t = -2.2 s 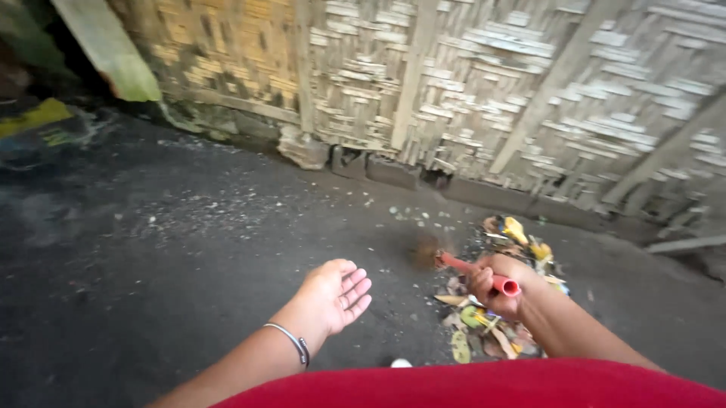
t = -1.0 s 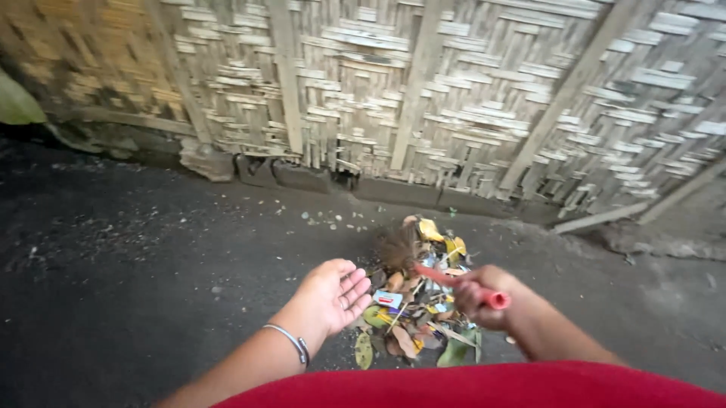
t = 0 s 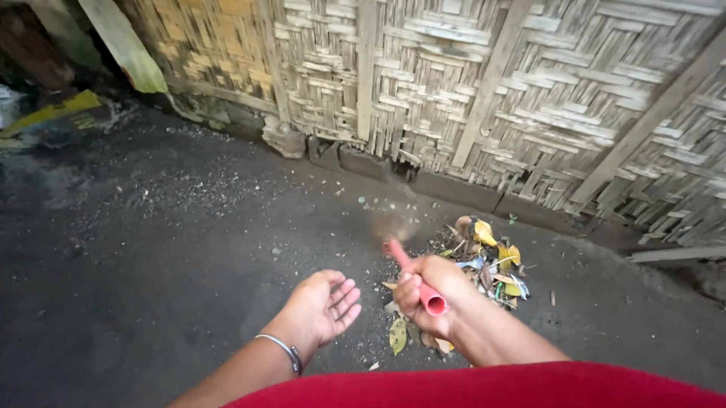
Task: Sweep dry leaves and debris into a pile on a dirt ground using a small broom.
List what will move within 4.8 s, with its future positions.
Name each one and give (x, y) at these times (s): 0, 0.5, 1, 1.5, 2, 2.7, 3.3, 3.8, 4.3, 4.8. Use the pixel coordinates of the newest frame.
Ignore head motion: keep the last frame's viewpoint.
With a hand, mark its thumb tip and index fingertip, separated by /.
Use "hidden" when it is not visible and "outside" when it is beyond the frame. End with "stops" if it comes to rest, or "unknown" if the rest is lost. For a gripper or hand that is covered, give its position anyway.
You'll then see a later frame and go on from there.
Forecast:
stick broom with pink handle: (396, 249) (405, 310) (369, 371) outside outside outside outside (452, 398) (504, 292) (612, 243)
pile of dry leaves and litter: (471, 272) (433, 292) (441, 344) (487, 350) (511, 339) (489, 298) (465, 278) stops
left hand: (338, 277)/(343, 277) (291, 310)/(300, 308) (299, 357)/(310, 355) (356, 381)/(358, 374) outside outside outside outside (561, 340)/(567, 341) (705, 290)/(686, 279)
right hand: (407, 269)/(398, 250) (443, 333)/(443, 336) (447, 401)/outside outside outside outside outside outside outside/(610, 400) outside/(698, 284)

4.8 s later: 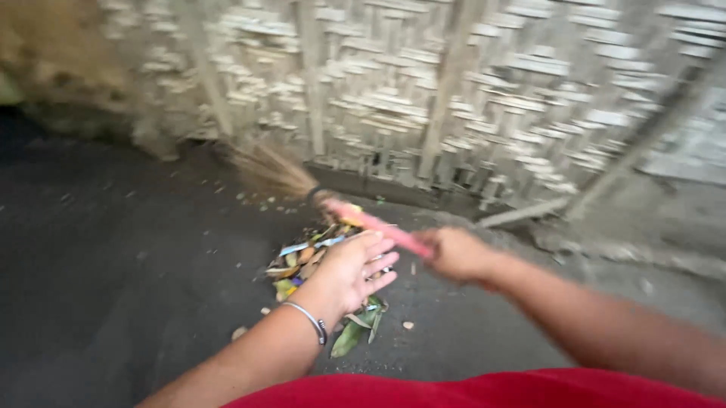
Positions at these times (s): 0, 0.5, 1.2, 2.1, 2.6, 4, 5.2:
stick broom with pink handle: (344, 211) (391, 193) (396, 272) (400, 231) (447, 230) (403, 217) (424, 248)
pile of dry leaves and litter: (318, 269) (318, 269) (348, 286) (350, 297) stops
left hand: (378, 238)/(381, 233) (336, 274)/(342, 273) (336, 277)/(342, 277) (335, 276)/(339, 275) (328, 283)/(334, 282) (317, 292)/(324, 293) (340, 343)/(347, 343)
right hand: (427, 262)/(414, 238) (446, 202)/(437, 201) (437, 294)/(435, 296) (480, 256)/(457, 243) (483, 251)/(481, 249) (480, 218)/(464, 208) (491, 290)/(481, 273)

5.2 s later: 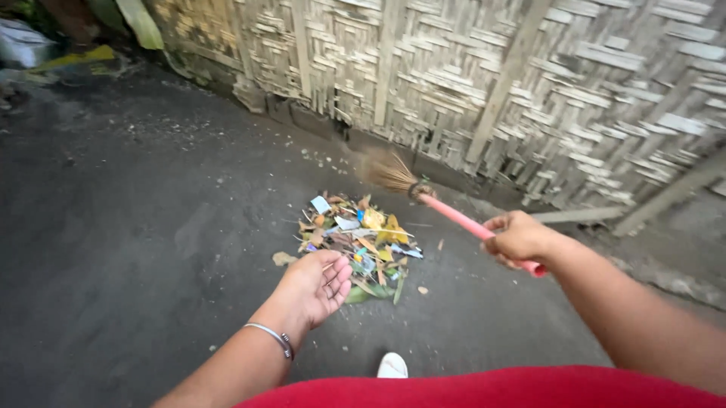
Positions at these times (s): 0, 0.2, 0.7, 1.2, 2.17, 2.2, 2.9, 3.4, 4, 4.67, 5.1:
stick broom with pink handle: (431, 201) (429, 223) (503, 208) (507, 268) (515, 232) (516, 230) (528, 222) (522, 232) (517, 261) (423, 297) (430, 282)
left hand: (335, 255)/(340, 257) (341, 266)/(346, 269) (395, 269)/(397, 271) (455, 267)/(456, 268) (443, 288)/(447, 289) (440, 290)/(444, 289) (435, 297)/(439, 298) (417, 322)/(424, 321) (387, 315)/(392, 316) (301, 342)/(309, 340) (297, 346)/(304, 343)
right hand: (486, 248)/(482, 233) (482, 261)/(481, 262) (562, 253)/(553, 238) (573, 290)/(569, 288) (571, 263)/(559, 257) (568, 263)/(556, 255) (594, 245)/(583, 242) (561, 250)/(565, 256) (557, 279)/(557, 282) (470, 295)/(457, 301) (484, 328)/(476, 320)

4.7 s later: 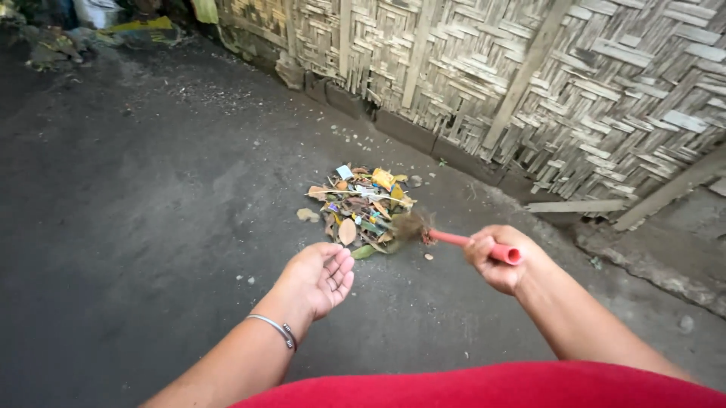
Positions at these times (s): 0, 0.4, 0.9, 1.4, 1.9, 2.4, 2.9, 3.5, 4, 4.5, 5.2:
stick broom with pink handle: (437, 236) (446, 218) (363, 256) (413, 267) (356, 238) (349, 222) (391, 197) (439, 161) (512, 177) (483, 157) (343, 121)
left hand: (336, 248)/(341, 249) (332, 250)/(337, 250) (320, 257)/(325, 256) (327, 253)/(332, 253) (300, 239)/(307, 240) (288, 223)/(293, 224) (342, 205)/(346, 206) (372, 194)/(378, 194) (375, 193)/(379, 195) (389, 188)/(393, 190) (325, 162)/(328, 164)
right hand: (478, 237)/(465, 242) (486, 256)/(479, 253) (467, 267)/(450, 263) (511, 289)/(490, 279) (440, 246)/(426, 243) (393, 216)/(396, 221) (473, 192)/(464, 198) (498, 200)/(487, 194) (524, 194)/(527, 200) (542, 188)/(533, 175) (410, 160)/(406, 130)

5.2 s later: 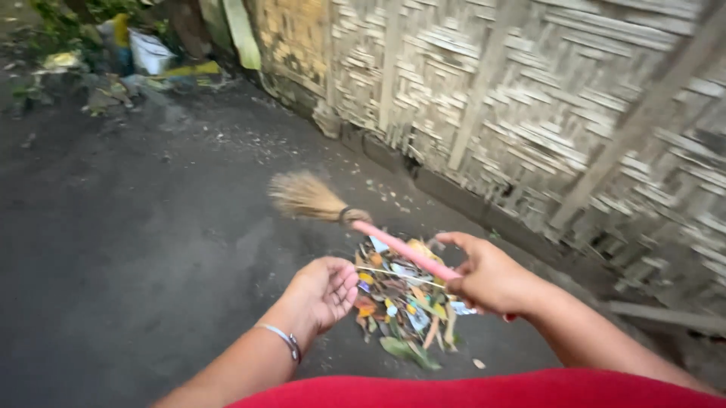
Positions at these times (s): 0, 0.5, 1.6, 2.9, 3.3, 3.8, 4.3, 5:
stick broom with pink handle: (365, 228) (102, 236) (69, 122) (170, 83) (163, 92) (197, 73) (180, 90) (161, 88)
left hand: (344, 263)/(346, 265) (203, 240)/(217, 245) (148, 141)/(153, 144) (156, 79)/(153, 86) (175, 104)/(177, 107) (195, 100)/(196, 101) (186, 102)/(186, 102) (157, 96)/(160, 98)
right hand: (447, 285)/(441, 239) (190, 267)/(194, 239) (137, 144)/(139, 150) (160, 105)/(160, 105) (170, 110)/(173, 107) (186, 100)/(184, 100) (176, 102)/(176, 99) (151, 102)/(149, 100)

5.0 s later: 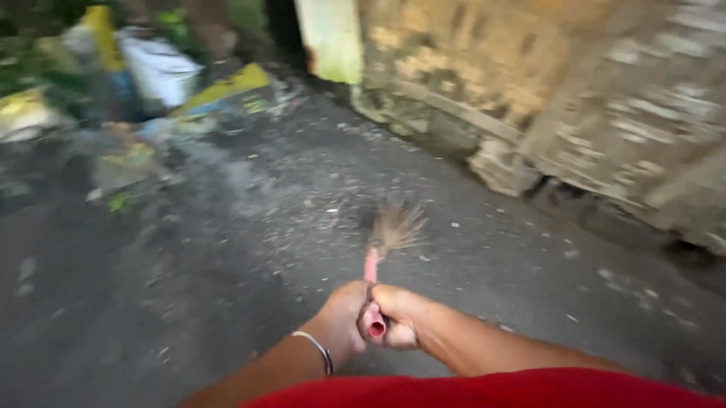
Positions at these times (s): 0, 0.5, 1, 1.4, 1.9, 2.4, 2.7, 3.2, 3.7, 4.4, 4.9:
stick broom with pink handle: (373, 256) (296, 204) (328, 242) (339, 216) (377, 243) (491, 221) (517, 239) (475, 182) (494, 192) (502, 178) (411, 216)
left hand: (382, 288)/(390, 292) (346, 271)/(343, 270) (344, 268)/(352, 272) (387, 277)/(388, 282) (411, 268)/(416, 272) (496, 259)/(497, 266) (511, 251)/(517, 257) (548, 225)/(539, 223) (503, 214)/(509, 217) (501, 210)/(506, 217) (482, 253)/(476, 247)
right hand: (363, 297)/(360, 295) (334, 282)/(338, 290) (340, 286)/(343, 283) (374, 291)/(380, 297) (405, 284)/(411, 282) (480, 267)/(479, 271) (485, 256)/(490, 254) (545, 242)/(562, 247) (488, 221)/(494, 218) (486, 217)/(493, 218) (467, 260)/(479, 263)

